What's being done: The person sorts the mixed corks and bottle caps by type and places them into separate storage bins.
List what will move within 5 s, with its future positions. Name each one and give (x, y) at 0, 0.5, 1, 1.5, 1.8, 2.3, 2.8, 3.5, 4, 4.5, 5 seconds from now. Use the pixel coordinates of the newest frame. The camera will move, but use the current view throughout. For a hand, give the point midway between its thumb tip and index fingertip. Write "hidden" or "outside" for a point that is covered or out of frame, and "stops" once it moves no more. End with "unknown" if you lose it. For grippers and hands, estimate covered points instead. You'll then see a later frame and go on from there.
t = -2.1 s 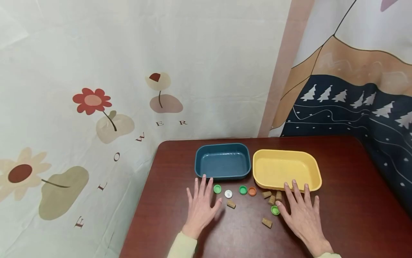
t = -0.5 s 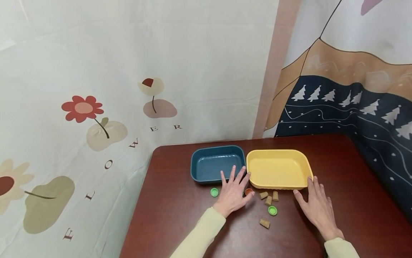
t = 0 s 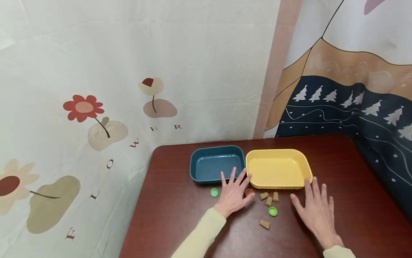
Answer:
light green bottle cap: (272, 211) (272, 211) (272, 211) (273, 211) (275, 210) (281, 193) (286, 169) (279, 166) (279, 169) stops
right hand: (294, 187) (276, 208) (267, 213) (270, 214) (272, 213) (279, 195) (282, 172) (274, 167) (275, 168) (275, 173) (271, 190)

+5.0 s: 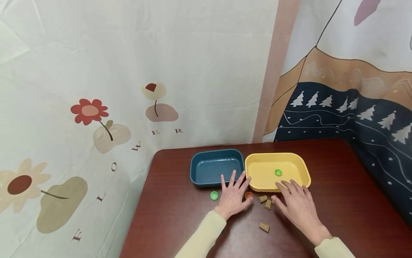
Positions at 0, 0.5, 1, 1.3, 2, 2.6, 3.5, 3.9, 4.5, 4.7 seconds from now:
orange bottle cap: (248, 196) (248, 196) hidden hidden hidden (253, 197) (276, 175) (273, 169) (267, 167) (266, 169)
left hand: (246, 188) (233, 183) (217, 188) (213, 191) (211, 192) (223, 193) (248, 196) stops
right hand: (270, 191) (257, 201) (241, 204) (239, 202) (241, 200) (249, 198) (271, 178) (267, 169) (261, 168) (261, 169)

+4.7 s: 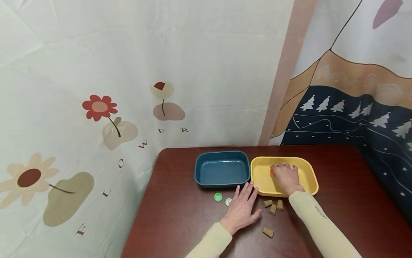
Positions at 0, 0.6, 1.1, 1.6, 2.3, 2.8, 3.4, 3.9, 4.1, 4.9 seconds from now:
dark green bottle cap: (244, 198) (244, 198) (244, 198) (244, 198) (244, 198) (246, 201) (248, 203) (248, 205) (247, 203) (256, 192)
left hand: (254, 199) (247, 199) (233, 198) (237, 201) (247, 204) (243, 201) (239, 203) (240, 204) (241, 203) (250, 192)
right hand: (267, 172) (270, 170) (291, 174) (302, 177) (304, 181) (304, 181) unknown

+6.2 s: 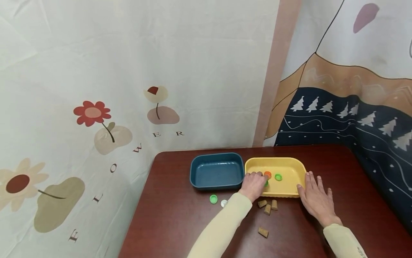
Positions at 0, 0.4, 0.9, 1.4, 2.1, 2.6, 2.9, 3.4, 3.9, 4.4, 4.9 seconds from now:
left hand: (259, 182) (262, 181) (258, 183) (247, 195) (228, 202) (226, 204) (226, 203) (223, 204) stops

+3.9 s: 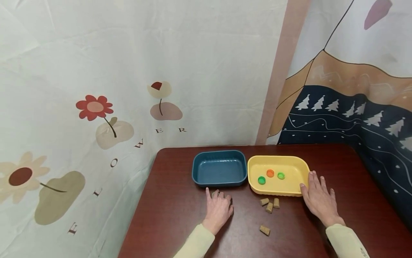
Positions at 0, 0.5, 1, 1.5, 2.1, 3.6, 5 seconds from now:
white bottle cap: hidden hidden (234, 203) (243, 199) hidden hidden (272, 180)
left hand: (224, 203) (223, 204) (226, 203) (236, 200) (259, 191) (273, 182) (256, 186)

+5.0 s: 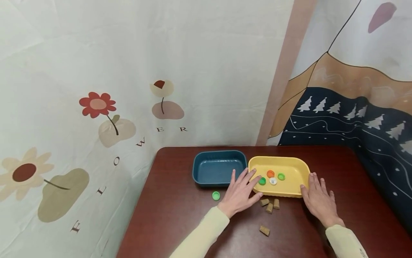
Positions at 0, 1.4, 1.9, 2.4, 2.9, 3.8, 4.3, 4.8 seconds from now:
light green bottle cap: (216, 196) (216, 196) (216, 196) (218, 198) (218, 200) (218, 200) (223, 199) (237, 196)
left hand: (257, 186) (218, 200) (216, 202) (213, 200) (213, 200) (212, 200) (219, 199) (231, 197)

